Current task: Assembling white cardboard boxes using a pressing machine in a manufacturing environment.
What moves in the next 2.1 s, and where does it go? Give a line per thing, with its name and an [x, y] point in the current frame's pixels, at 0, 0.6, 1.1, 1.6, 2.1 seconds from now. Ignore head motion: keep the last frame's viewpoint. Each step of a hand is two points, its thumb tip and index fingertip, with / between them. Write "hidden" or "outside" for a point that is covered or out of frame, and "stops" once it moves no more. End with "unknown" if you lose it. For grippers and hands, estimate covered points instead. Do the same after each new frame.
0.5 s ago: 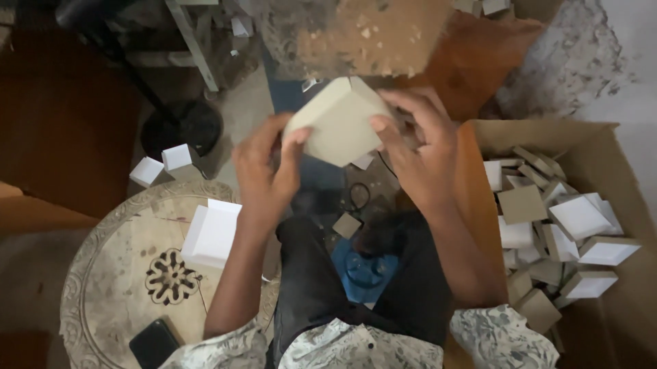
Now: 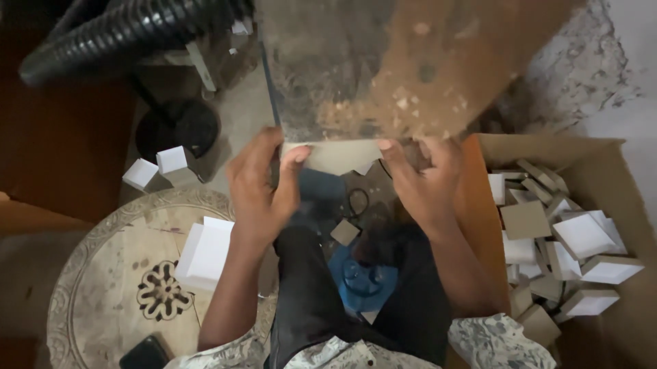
small square cardboard box with white interior: [340, 154] [338, 144] [350, 202] [344, 269] [360, 283]
left hand: [301, 147]/[291, 137] [290, 130]/[285, 114] [324, 287]/[285, 165] [316, 343]/[276, 214] [326, 363]/[305, 234]
right hand: [383, 140]/[392, 135] [385, 130]/[398, 102] [361, 248]/[374, 238] [374, 319]/[385, 258] [400, 348]/[404, 232]

